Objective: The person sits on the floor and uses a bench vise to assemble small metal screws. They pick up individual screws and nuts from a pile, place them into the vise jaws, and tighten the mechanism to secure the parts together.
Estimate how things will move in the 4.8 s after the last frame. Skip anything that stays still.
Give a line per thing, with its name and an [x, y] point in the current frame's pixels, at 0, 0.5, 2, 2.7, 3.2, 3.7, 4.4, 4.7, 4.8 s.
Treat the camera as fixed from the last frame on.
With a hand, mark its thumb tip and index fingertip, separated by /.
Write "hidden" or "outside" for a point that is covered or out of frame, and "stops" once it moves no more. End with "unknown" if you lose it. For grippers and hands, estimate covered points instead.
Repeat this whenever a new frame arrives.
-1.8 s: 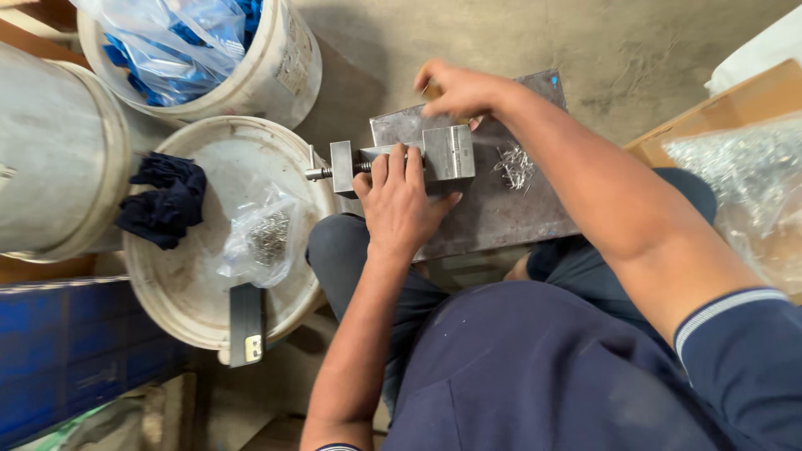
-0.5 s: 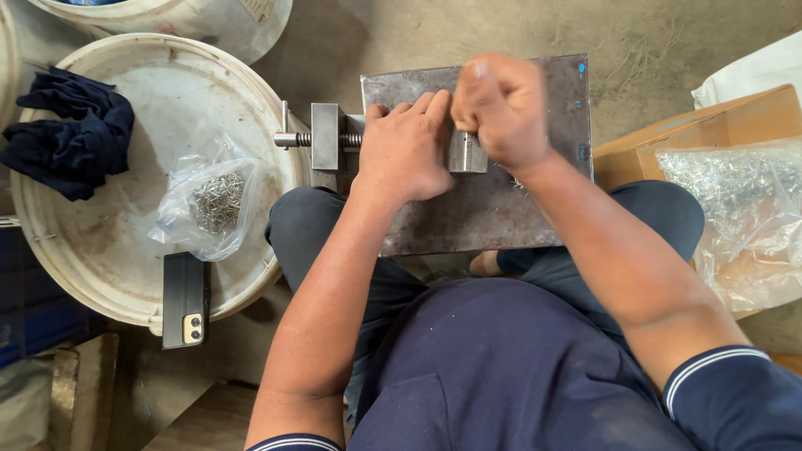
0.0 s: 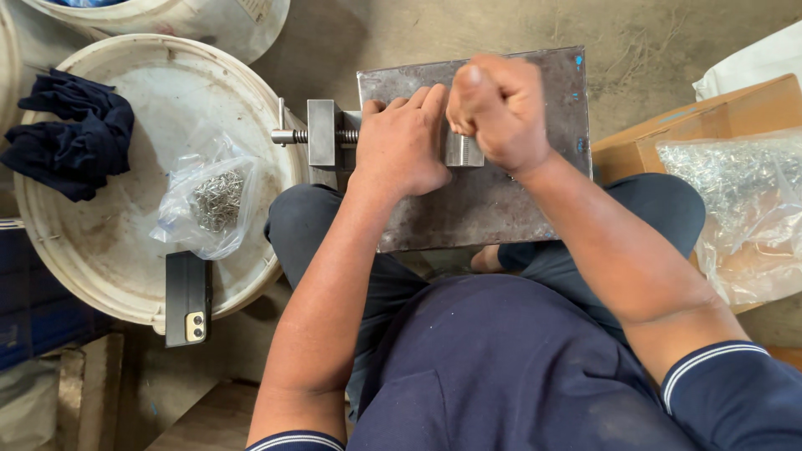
steel vise with screw handle: [392, 135] [392, 133] [399, 135] [398, 137] [395, 136] [395, 141] [414, 152] [412, 141] [409, 143]
left hand: [436, 164]/[439, 106] [435, 170]/[436, 107] [448, 169]/[447, 102] [446, 172]/[445, 104] [444, 174]/[438, 109] [444, 173]/[437, 92] [272, 106]/[286, 122] [301, 100]/[309, 128] [295, 99]/[309, 132]
right hand: [467, 67]/[469, 111] [469, 90]/[475, 136] [480, 65]/[485, 115] [489, 46]/[493, 98] [490, 23]/[489, 80] [415, 30]/[440, 47] [425, 184]/[433, 101] [421, 178]/[449, 101] [423, 175]/[444, 105]

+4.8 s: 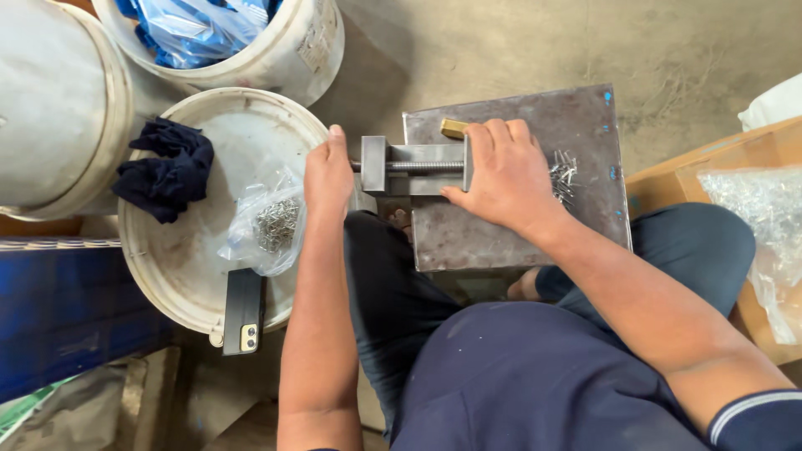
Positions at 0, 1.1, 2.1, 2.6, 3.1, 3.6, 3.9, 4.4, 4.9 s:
handful of small metal screws: [495, 160] [495, 160] [495, 160] [495, 160] [495, 160] [495, 160] [495, 160] [486, 173] [490, 204]
left hand: [337, 127]/[347, 156] [329, 145]/[342, 145] [338, 151]/[328, 146] [330, 146]/[346, 157] [335, 140]/[348, 157] [330, 149]/[331, 155] [395, 213]/[417, 213] [440, 177]/[508, 198] [438, 168]/[511, 187]
right hand: [447, 194]/[468, 130] [485, 198]/[533, 105] [517, 216]/[530, 184] [517, 216]/[532, 184] [515, 215]/[529, 182] [504, 215]/[534, 168] [491, 222]/[519, 123] [483, 226]/[478, 140] [484, 259]/[483, 180]

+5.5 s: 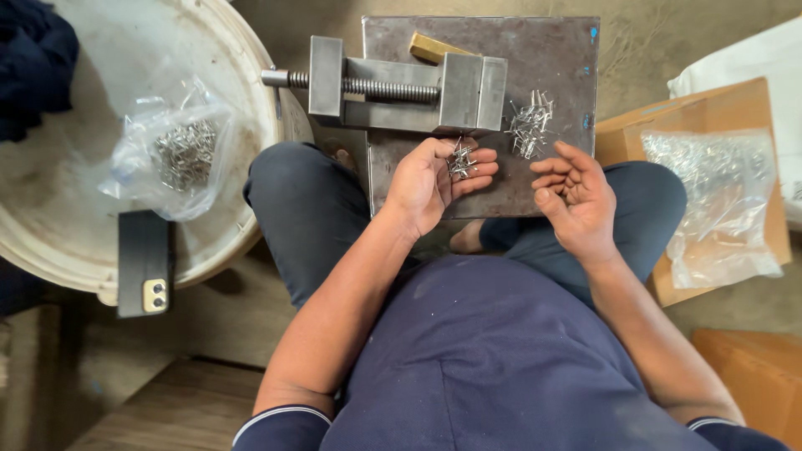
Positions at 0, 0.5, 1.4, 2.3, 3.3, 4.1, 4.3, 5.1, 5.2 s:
steel vise with screw handle: [407, 91] [407, 91] [407, 91] [407, 91] [407, 91] [439, 80] [434, 78] [443, 83] [443, 82]
handful of small metal screws: [460, 162] [453, 165] [176, 156] [198, 146] stops
left hand: [446, 138]/[475, 143] [458, 138]/[467, 147] [156, 138]/[168, 144] [193, 133]/[211, 152] [519, 167]/[512, 173] [289, 54]/[305, 68] [297, 34]/[312, 49] [317, 61]/[323, 60] [322, 82]/[314, 61]
right hand: [538, 193]/[561, 145] [526, 188]/[544, 143] [541, 173]/[556, 149] [561, 163]/[566, 157] [551, 153]/[557, 155] [580, 147]/[584, 147] [583, 156]/[587, 155] [587, 158]/[592, 157] [589, 157]/[595, 155]

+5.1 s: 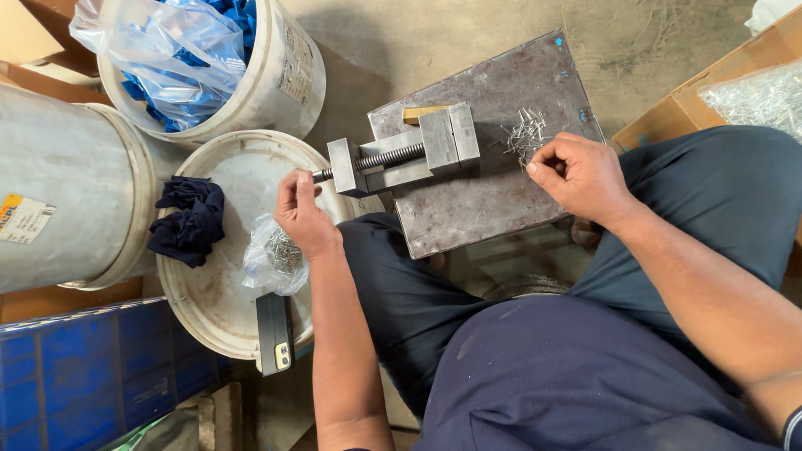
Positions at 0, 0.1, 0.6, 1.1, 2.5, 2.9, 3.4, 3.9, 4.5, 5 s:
steel vise with screw handle: [403, 153] [404, 152] [402, 152] [400, 152] [401, 151] [400, 150] [400, 148] [370, 164] stops
small metal screw: [526, 167] [527, 166] [524, 166] [521, 169] [521, 168] [520, 166] [520, 166] [439, 130] [435, 126] [431, 131]
left hand: [304, 176]/[307, 174] [312, 186]/[301, 177] [307, 182]/[301, 175] [294, 189]/[281, 176] [301, 155]/[317, 168] [301, 154]/[316, 167] [298, 151]/[313, 166] [466, 220]/[461, 215] [491, 218]/[499, 202] [489, 214]/[495, 199]
right hand: [530, 170]/[538, 166] [531, 168]/[540, 164] [529, 169]/[535, 166] [525, 172]/[534, 169] [523, 172]/[532, 169] [523, 171]/[532, 169] [523, 171]/[532, 168] [443, 122]/[450, 130] [437, 117]/[444, 125] [431, 122]/[443, 126]

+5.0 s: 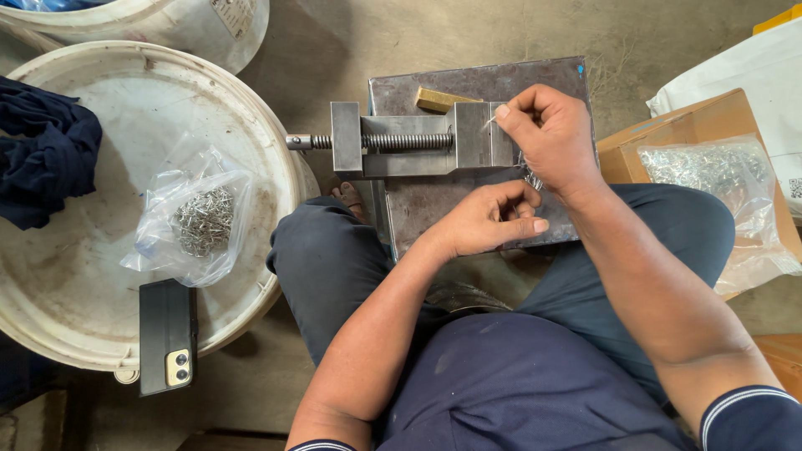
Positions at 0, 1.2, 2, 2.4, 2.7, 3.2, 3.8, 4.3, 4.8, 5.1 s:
small metal screw: [490, 121] [506, 111] stops
small metal screw: hidden hidden hidden hidden [538, 178] [545, 201] [538, 185] [523, 127] [507, 117] [508, 119]
left hand: [542, 229]/[538, 213] [301, 123]/[318, 131] [329, 160]/[313, 150] [533, 193]/[523, 190] [532, 202]/[524, 191] [541, 204]/[530, 178] [538, 192]/[524, 205] [544, 205]/[515, 213] [538, 206]/[515, 210] [528, 201]/[514, 205]
right hand: [501, 112]/[508, 120] [573, 179]/[584, 164] [580, 162]/[583, 145] [560, 174]/[563, 163] [552, 176]/[555, 169] [557, 187]/[556, 184] [545, 189]/[545, 184] [540, 123]/[543, 120] [515, 114]/[515, 109] [546, 136]/[544, 119]

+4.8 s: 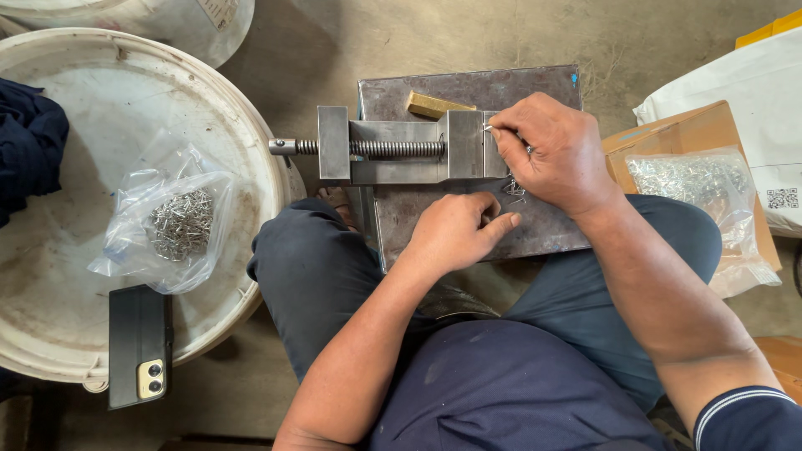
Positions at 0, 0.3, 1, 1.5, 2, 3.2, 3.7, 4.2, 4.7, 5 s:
small metal screw: hidden hidden [508, 217] [516, 214] [517, 165] hidden [493, 132] [493, 132] [493, 132] hidden
left hand: [517, 221]/[492, 223] [506, 215]/[492, 218] [495, 210]/[488, 210] [514, 225]/[502, 224] [521, 231]/[512, 237] [512, 228]/[506, 230] [507, 225]/[495, 234] [513, 220]/[502, 218] [514, 215]/[500, 210] [519, 223]/[508, 201]
right hand: [496, 127]/[496, 122] [527, 150]/[525, 134] [513, 229]/[516, 222] [528, 212]/[523, 213] [527, 167]/[534, 165] [535, 157]/[538, 148] [526, 201]/[540, 199] [528, 201]/[542, 200] [548, 208]/[549, 200] [538, 217]/[543, 214]

